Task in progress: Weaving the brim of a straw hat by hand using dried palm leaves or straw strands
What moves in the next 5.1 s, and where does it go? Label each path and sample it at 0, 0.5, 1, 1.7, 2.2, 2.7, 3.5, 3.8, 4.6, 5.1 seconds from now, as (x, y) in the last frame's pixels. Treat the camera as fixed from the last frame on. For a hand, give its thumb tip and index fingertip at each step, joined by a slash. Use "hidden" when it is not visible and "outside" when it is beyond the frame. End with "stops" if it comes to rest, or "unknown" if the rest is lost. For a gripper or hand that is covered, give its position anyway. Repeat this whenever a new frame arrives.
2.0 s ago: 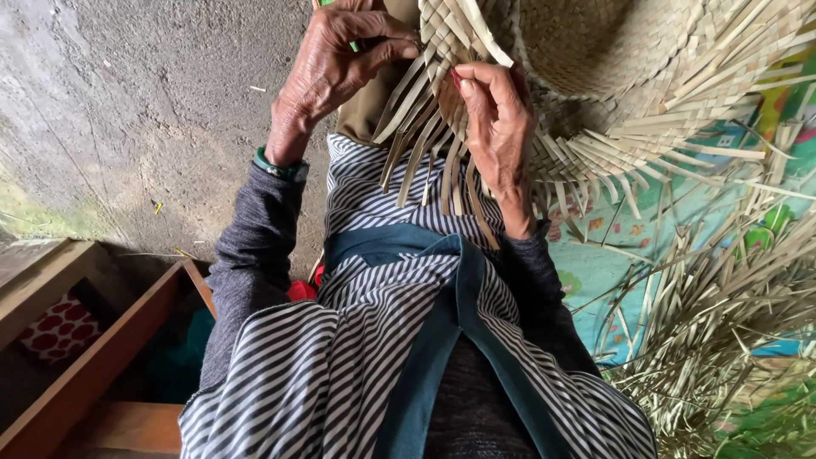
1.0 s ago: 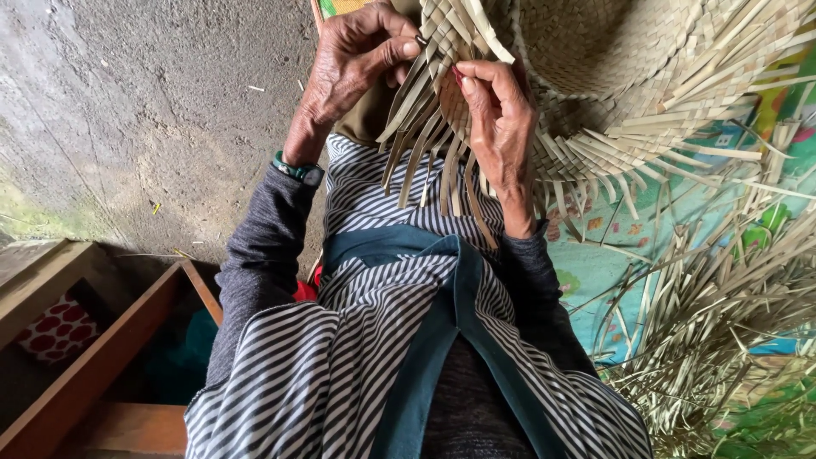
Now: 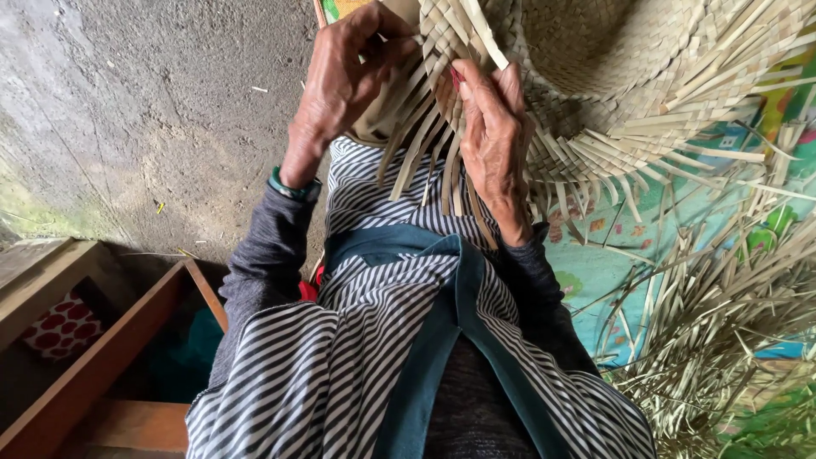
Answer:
red-handled metal weaving tool: (455, 77) (453, 78) (446, 75) (447, 81) hidden hidden (483, 116) (487, 102) (499, 87) (472, 45)
left hand: (411, 44)/(409, 38) (408, 78)/(411, 106) (427, 53)/(430, 52) (419, 46)/(430, 44) (421, 48)/(426, 51) (415, 43)/(423, 41) (416, 43)/(417, 39) (427, 51)/(417, 46) (438, 62)/(427, 46) (440, 67)/(429, 49)
right hand: (464, 86)/(457, 60) (463, 88)/(456, 68) (454, 84)/(453, 65) (459, 98)/(451, 57) (468, 106)/(444, 67) (491, 140)/(469, 93) (506, 150)/(488, 117) (507, 146)/(495, 109) (493, 77)/(498, 76) (503, 50)/(480, 33)

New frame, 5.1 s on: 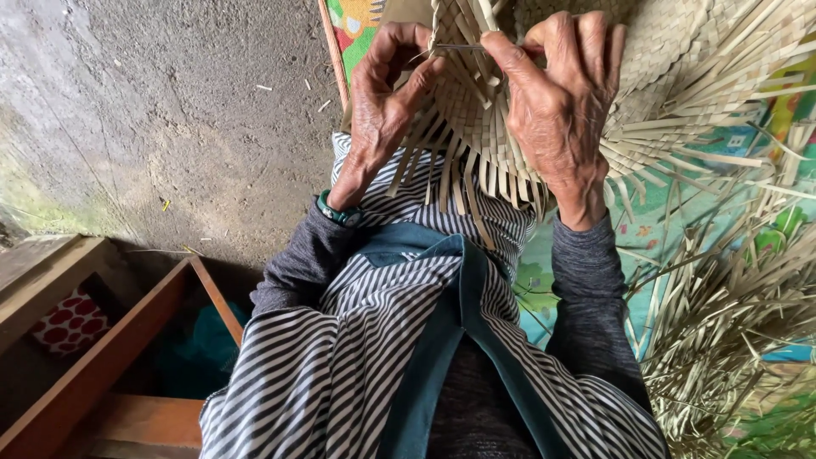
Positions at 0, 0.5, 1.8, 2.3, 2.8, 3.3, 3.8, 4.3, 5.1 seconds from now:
red-handled metal weaving tool: (479, 47) (473, 38) (417, 53) (443, 68) (467, 82) (489, 95) (470, 105) (477, 96) (464, 98)
left hand: (447, 69)/(435, 51) (439, 66)/(432, 44) (437, 63)/(431, 50) (443, 63)/(424, 40) (419, 43)/(417, 46) (423, 48)/(422, 37) (413, 52)/(414, 45) (417, 41)/(411, 57) (417, 48)/(423, 29)
right hand: (510, 52)/(487, 35) (504, 32)/(485, 23) (429, 39)/(463, 36) (449, 30)/(437, 6) unknown

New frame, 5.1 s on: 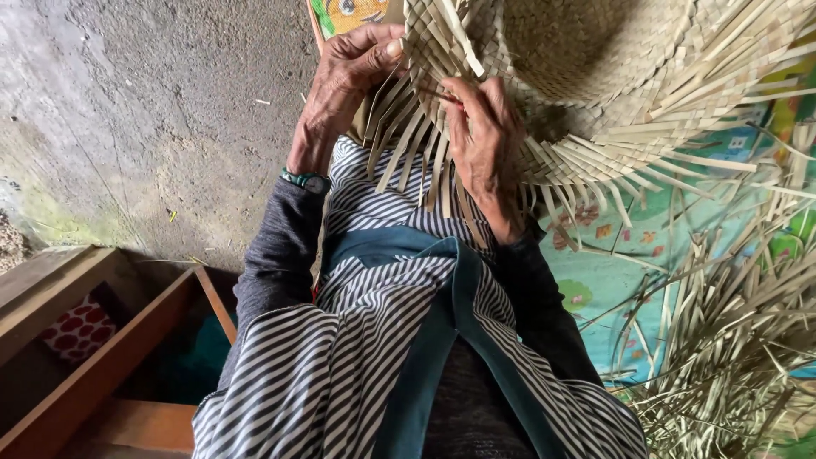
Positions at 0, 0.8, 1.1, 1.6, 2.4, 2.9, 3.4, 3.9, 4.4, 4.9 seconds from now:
red-handled metal weaving tool: (449, 101) (467, 88) (459, 86) (458, 80) (459, 85) (464, 109) (524, 118) (460, 92) stops
left hand: (397, 53)/(404, 34) (412, 60)/(411, 67) (411, 57)/(407, 70) (418, 58)/(417, 59) (416, 54)/(420, 53) (414, 46)/(404, 57) (411, 86)/(394, 96) (420, 93)/(413, 91) (431, 79)/(425, 84) (430, 77)/(419, 85)
right hand: (449, 92)/(450, 81) (455, 90)/(469, 85) (442, 94)/(467, 87) (443, 82)/(455, 72) (445, 89)/(458, 82) (450, 107)/(468, 110) (524, 124)/(519, 96) (481, 116)/(467, 93) (483, 117)/(461, 89) (490, 100)/(471, 83)

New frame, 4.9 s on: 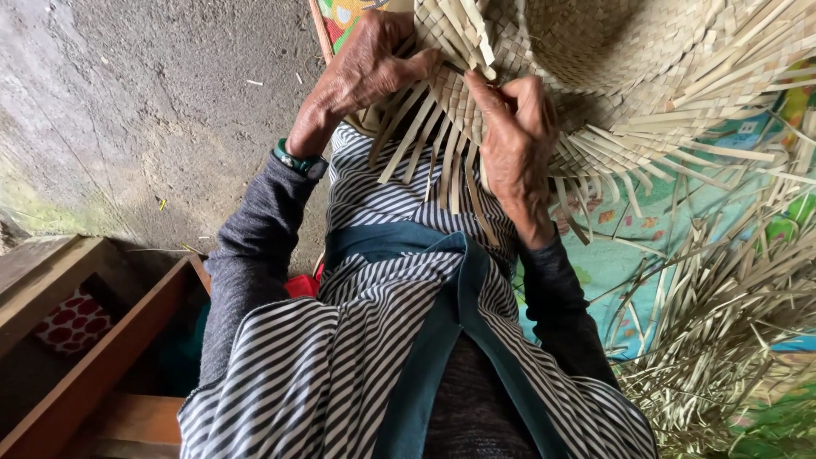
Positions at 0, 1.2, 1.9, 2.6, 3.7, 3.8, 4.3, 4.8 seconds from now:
woven straw hat: (604, 46) (604, 52) (601, 50) (598, 59) (598, 59) (598, 59) (598, 59) (584, 37)
red-handled metal weaving tool: (464, 74) (463, 76) (454, 74) (465, 122) stops
left hand: (431, 63)/(419, 71) (411, 51)/(423, 65) (419, 62)/(418, 76) (414, 343)/(412, 315) outside outside outside outside
right hand: (492, 87)/(473, 69) (482, 90)/(469, 73) (472, 82)/(460, 69) (655, 338)/(619, 263) (583, 303)/(574, 315) outside (618, 376)/(609, 366) (662, 318)/(607, 308)

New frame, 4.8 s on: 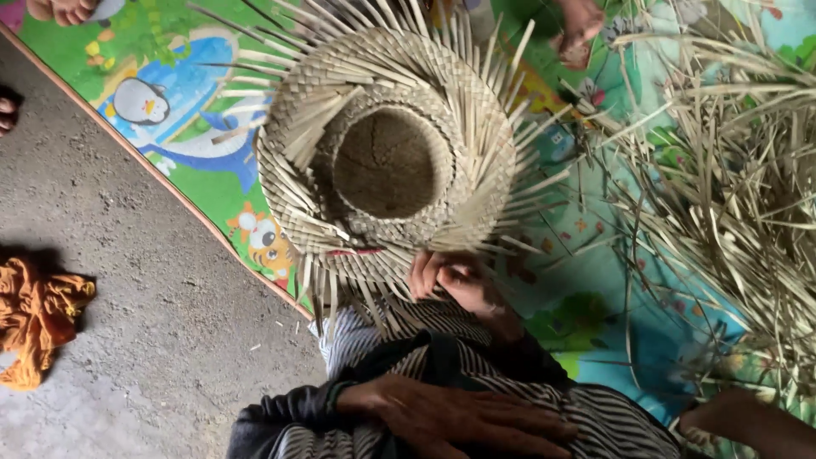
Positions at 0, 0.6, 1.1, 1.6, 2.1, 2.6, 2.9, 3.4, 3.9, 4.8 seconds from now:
woven straw hat: (389, 159) (362, 139) (367, 139) (391, 149) (404, 117) (402, 118) (398, 121) (382, 126) (374, 127) (380, 129)
red-handled metal weaving tool: (347, 252) (347, 252) (347, 252) (347, 252) (347, 252) (347, 252) (347, 252) (327, 226) (330, 228) (318, 235)
left hand: outside/(557, 439) (224, 217)/(216, 219) (263, 179)/(255, 168) (319, 195)/(302, 153) (276, 192)/(274, 170) (284, 179)/(276, 177) (273, 174)/(260, 159) (266, 169)/(255, 161) (270, 190)/(251, 163) (293, 227)/(296, 249)
right hand: (442, 274)/(427, 293) (474, 257)/(468, 265) (482, 245)/(470, 255) (481, 211)/(499, 197) (499, 205)/(517, 185) (486, 201)/(498, 178) (495, 199)/(504, 180) (321, 233)/(311, 223) (322, 234)/(317, 227) (327, 247)/(310, 242)

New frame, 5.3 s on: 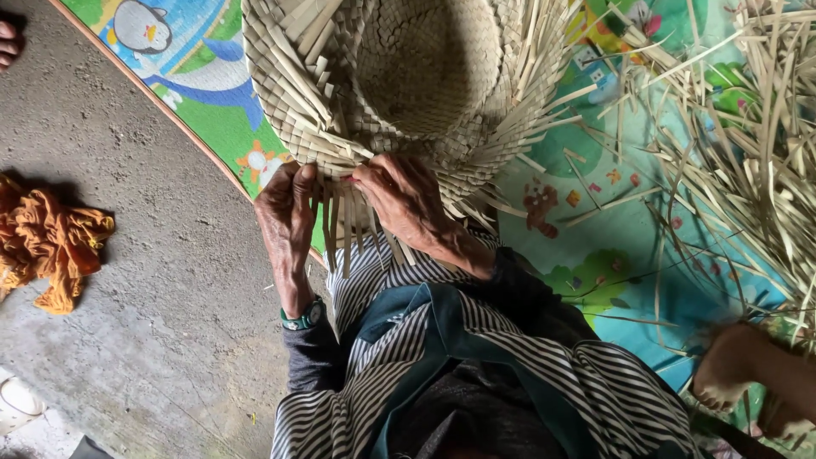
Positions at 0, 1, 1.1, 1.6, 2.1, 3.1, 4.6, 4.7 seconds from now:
woven straw hat: (414, 64) (424, 79) (422, 83) (420, 86) (415, 89) (416, 89) (413, 95) (411, 96)
red-handled metal weaving tool: (347, 180) (286, 185) (280, 193) (275, 201) (268, 205) (259, 207) (238, 215) (237, 216)
left hand: (312, 164)/(321, 186) (299, 180)/(291, 156) (308, 178)/(304, 164) (288, 197)/(287, 191) (306, 173)/(307, 168) (312, 174)/(300, 165) (323, 176)/(314, 164) (321, 176)/(314, 165)
right hand: (358, 178)/(350, 171) (361, 165)/(357, 158) (359, 169)/(354, 163) (354, 171)/(355, 165) (350, 173)/(353, 167) (349, 174)/(351, 168) (341, 180)/(331, 171) (341, 178)/(332, 170)

